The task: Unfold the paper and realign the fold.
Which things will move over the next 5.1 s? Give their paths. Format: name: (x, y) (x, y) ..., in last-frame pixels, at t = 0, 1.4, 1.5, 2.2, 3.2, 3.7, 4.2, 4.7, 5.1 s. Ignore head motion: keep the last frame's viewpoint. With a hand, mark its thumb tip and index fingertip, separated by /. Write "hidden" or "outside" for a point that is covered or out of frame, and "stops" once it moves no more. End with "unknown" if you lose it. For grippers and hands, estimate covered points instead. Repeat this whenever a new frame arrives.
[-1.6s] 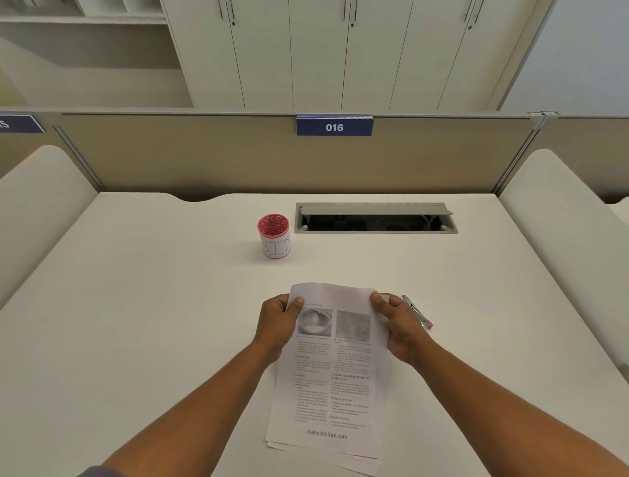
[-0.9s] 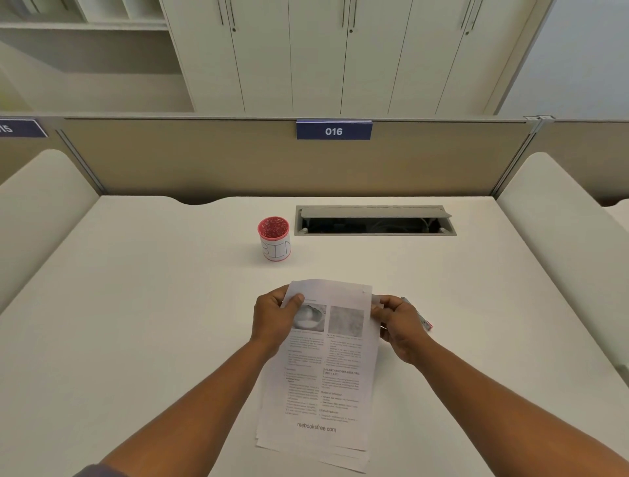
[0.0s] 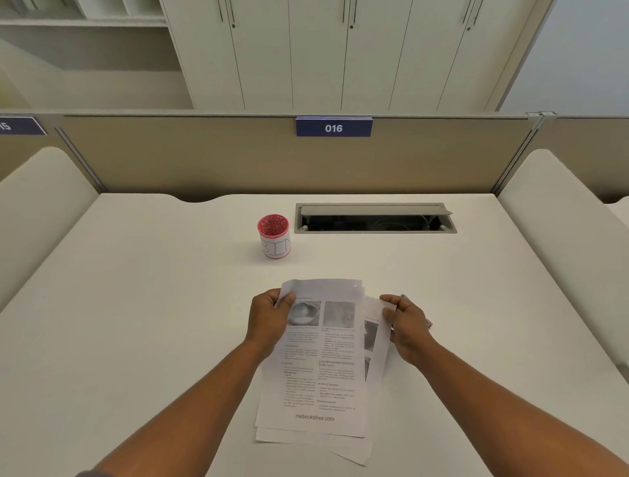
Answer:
stack of printed paper sheets: (318, 362) (318, 376) (316, 376) (316, 381) (318, 390) stops
left hand: (293, 293)/(298, 295) (308, 302)/(313, 304) (311, 301)/(315, 302) (317, 300)/(319, 303) (313, 303)/(319, 303) (318, 303)/(317, 302) (318, 305)/(317, 306) (319, 299)/(323, 307) (319, 299)/(323, 307)
right hand: (386, 315)/(380, 302) (379, 308)/(373, 298) (371, 297)/(371, 285) (341, 304)/(341, 305) (334, 309)/(333, 310) stops

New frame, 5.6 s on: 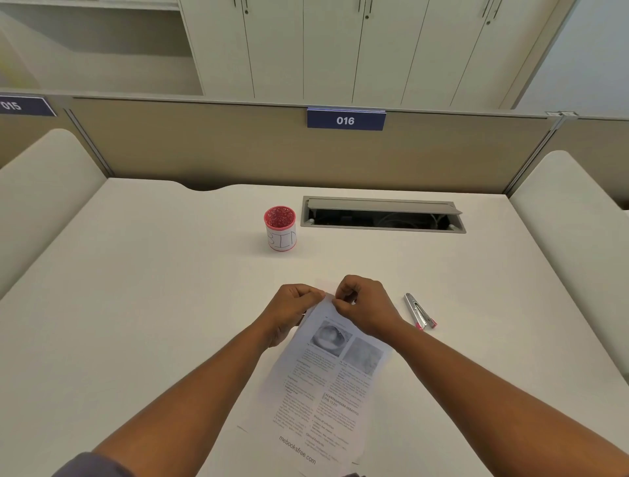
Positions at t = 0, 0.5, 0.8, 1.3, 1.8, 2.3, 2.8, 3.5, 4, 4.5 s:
stack of printed paper sheets: (320, 385) (321, 386) (321, 386) (320, 387) (320, 387) (320, 385) (333, 381) stops
left hand: (323, 291)/(328, 300) (326, 297)/(327, 299) (327, 297)/(327, 299) (326, 297)/(328, 301) (325, 298)/(328, 301) (326, 298)/(328, 303) (325, 302)/(338, 294) (326, 301)/(339, 301) (321, 295)/(332, 296) (324, 299)/(326, 314)
right hand: (335, 302)/(338, 302) (332, 299)/(332, 297) (334, 299)/(332, 297) (334, 299)/(331, 298) (333, 299)/(331, 299) (336, 298)/(333, 300) (339, 294)/(338, 296) (338, 292)/(338, 294) (336, 293)/(334, 295) (341, 289)/(336, 292)

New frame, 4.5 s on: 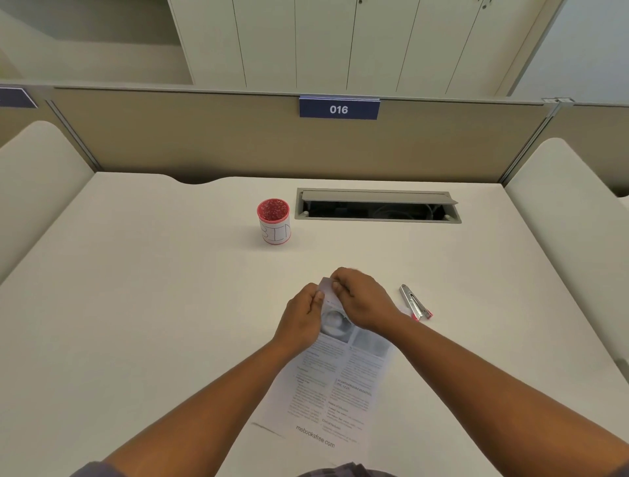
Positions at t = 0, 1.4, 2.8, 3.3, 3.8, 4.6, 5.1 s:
stack of printed paper sheets: (329, 370) (325, 374) (336, 268) (330, 292) (328, 340) (330, 359) (326, 359)
left hand: (319, 292)/(321, 307) (324, 290)/(327, 303) (285, 235)/(294, 229) (284, 239)/(294, 249) (316, 264)/(321, 278) (314, 282)/(319, 294) (311, 284)/(317, 296)
right hand: (335, 282)/(331, 285) (331, 289)/(338, 303) (363, 275)/(363, 268) (361, 279)/(364, 255) (336, 256)/(330, 246) (335, 277)/(331, 286) (382, 287)/(388, 270)

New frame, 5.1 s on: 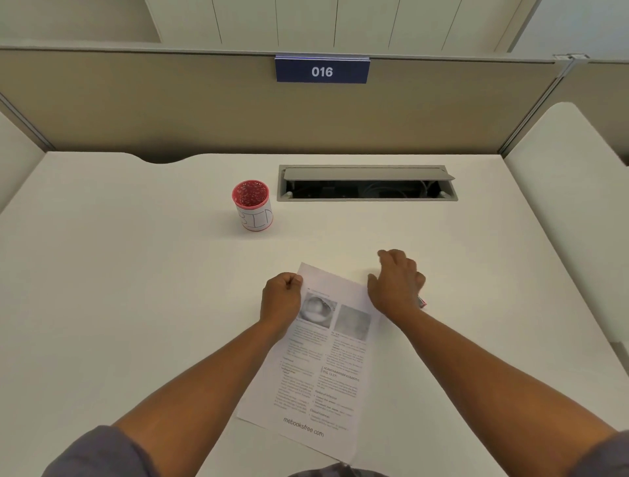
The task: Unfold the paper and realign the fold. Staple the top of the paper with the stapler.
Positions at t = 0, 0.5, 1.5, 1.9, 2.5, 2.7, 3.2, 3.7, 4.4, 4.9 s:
small silver and pink stapler: (420, 299) (395, 279) (310, 253) (308, 255) (306, 256) (307, 258) (306, 258) (305, 257) (308, 260) (360, 260)
left hand: (297, 277)/(303, 289) (297, 278)/(303, 289) (299, 280)/(305, 288) (301, 280)/(306, 287) (299, 279)/(304, 287) (298, 279)/(304, 288) (298, 277)/(306, 290) (312, 275)/(308, 293) (310, 291)/(310, 283) (293, 287)/(294, 278)
right hand: (374, 277)/(381, 258) (391, 273)/(393, 282) (320, 255)/(317, 253) (316, 256)/(314, 254) (313, 254)/(310, 251) (314, 256)/(311, 253) (312, 254)/(311, 253) (310, 253)/(309, 252) (314, 255)/(309, 254) (364, 249)/(363, 257)

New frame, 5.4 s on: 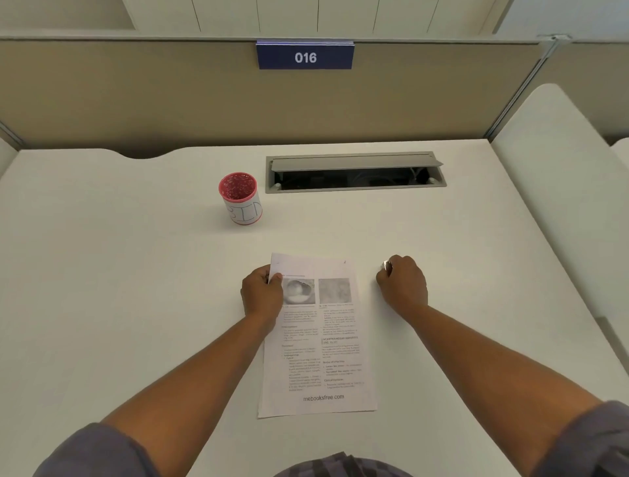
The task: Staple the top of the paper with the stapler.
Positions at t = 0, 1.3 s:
stack of printed paper sheets: (316, 332) (318, 310)
small silver and pink stapler: (389, 271) (394, 285)
left hand: (276, 276)/(279, 269) (281, 297)/(279, 279)
right hand: (389, 271)/(392, 279) (351, 283)/(355, 264)

